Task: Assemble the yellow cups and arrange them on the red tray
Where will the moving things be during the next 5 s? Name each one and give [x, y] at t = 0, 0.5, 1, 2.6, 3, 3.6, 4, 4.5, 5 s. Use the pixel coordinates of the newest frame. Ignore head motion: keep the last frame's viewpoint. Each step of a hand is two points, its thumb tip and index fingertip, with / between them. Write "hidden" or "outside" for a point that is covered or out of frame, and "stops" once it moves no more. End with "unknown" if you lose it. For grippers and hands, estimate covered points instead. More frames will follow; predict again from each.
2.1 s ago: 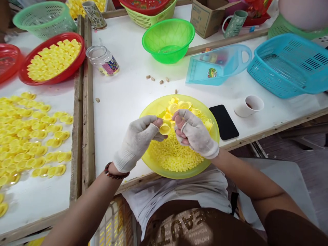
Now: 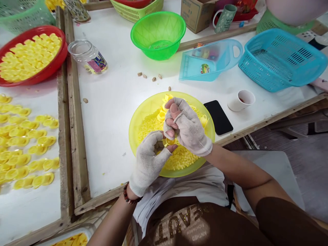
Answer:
small yellow cup: [170, 141] [165, 140] [161, 138] hidden hidden hidden hidden hidden hidden
small yellow cup: hidden hidden hidden hidden hidden [136, 136] [162, 147] [167, 141] [161, 137]
left hand: [174, 145]/[168, 141] [166, 145]/[164, 134] [165, 141]/[163, 140] unknown
right hand: [171, 101]/[169, 108] [165, 132]/[174, 139] [164, 135]/[171, 140] [167, 153]/[164, 146] [160, 157]/[169, 157] [180, 106]/[180, 126] [172, 98]/[168, 120] [181, 105]/[176, 119] [176, 119]/[172, 121]

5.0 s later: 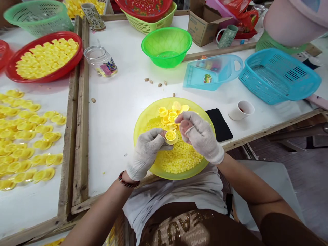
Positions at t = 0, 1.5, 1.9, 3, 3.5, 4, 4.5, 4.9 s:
small yellow cup: [171, 136] [33, 191] [31, 191] [21, 192] stops
small yellow cup: hidden hidden hidden [171, 143] [173, 143] [169, 142] [34, 191] [36, 194]
left hand: [169, 133]/[169, 134] [46, 186]/[35, 185] unknown
right hand: [181, 122]/[177, 124] [175, 151]/[173, 146] [166, 166]/[169, 159] [184, 105]/[180, 122] [184, 106]/[178, 123] [188, 109]/[186, 125] [172, 165]/[172, 157] [169, 167]/[177, 166]

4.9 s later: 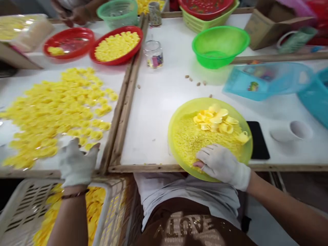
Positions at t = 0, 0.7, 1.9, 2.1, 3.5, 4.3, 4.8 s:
small yellow cup: hidden [207, 114] [224, 137] [222, 138] [120, 138] stops
small yellow cup: hidden hidden hidden hidden hidden [215, 117] [223, 137]
left hand: [100, 143]/[91, 139] [207, 114]/[205, 109] [208, 144]/[207, 133] [207, 144]/[206, 135] [107, 142]/[101, 139] [205, 123]/[204, 118] [209, 142]/[208, 137]
right hand: [195, 162]/[203, 164] [236, 114]/[230, 130] [247, 102]/[230, 118] [239, 106]/[226, 120] [193, 158]/[196, 154] [241, 105]/[233, 123] [249, 99]/[226, 120]

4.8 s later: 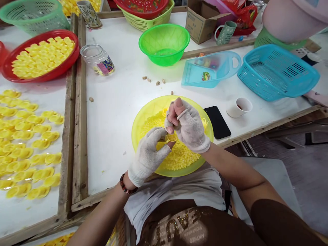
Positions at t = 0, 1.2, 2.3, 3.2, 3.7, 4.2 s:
small yellow cup: [171, 138] [72, 170] [13, 211] stops
left hand: [172, 142]/[170, 137] [79, 173]/[68, 165] [176, 115]/[178, 116] [165, 130]/[164, 133] [170, 143]/[165, 131] [165, 145]/[161, 135]
right hand: [180, 97]/[174, 119] [172, 149]/[169, 146] [191, 105]/[192, 121] [177, 115]/[174, 122] [166, 129]/[167, 134] [160, 131]/[162, 132]

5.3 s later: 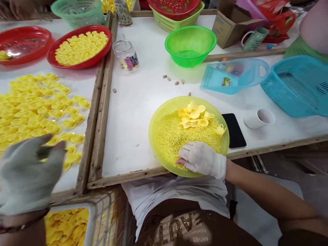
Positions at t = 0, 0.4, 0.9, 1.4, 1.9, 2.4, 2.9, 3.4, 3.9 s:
small yellow cup: [77, 162] [30, 173] stops
small yellow cup: hidden hidden [188, 134] [184, 133] [182, 138] [54, 163] [58, 184] stops
handful of yellow pellets: hidden [211, 132] hidden hidden hidden hidden [198, 136] hidden hidden
right hand: [175, 161]/[182, 159] [210, 111]/[204, 125] [208, 96]/[196, 113] [188, 129]/[187, 129] [184, 132]/[183, 133] [174, 150]/[176, 150] [192, 119]/[194, 124] [221, 102]/[218, 122] [213, 97]/[205, 116]

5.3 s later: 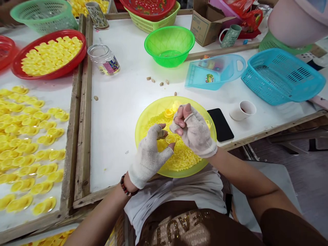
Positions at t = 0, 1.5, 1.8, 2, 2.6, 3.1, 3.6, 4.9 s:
small yellow cup: [170, 139] hidden hidden outside outside outside outside hidden
small yellow cup: hidden hidden hidden hidden [165, 121] [174, 138] [159, 142] hidden
handful of yellow pellets: hidden hidden hidden hidden [194, 129] hidden hidden [190, 137]
right hand: [187, 102]/[182, 119] [176, 141]/[173, 140] [167, 154]/[170, 151] [162, 154]/[167, 153] [188, 107]/[188, 121] [183, 100]/[174, 112] [178, 126]/[181, 131] [183, 115]/[181, 126]

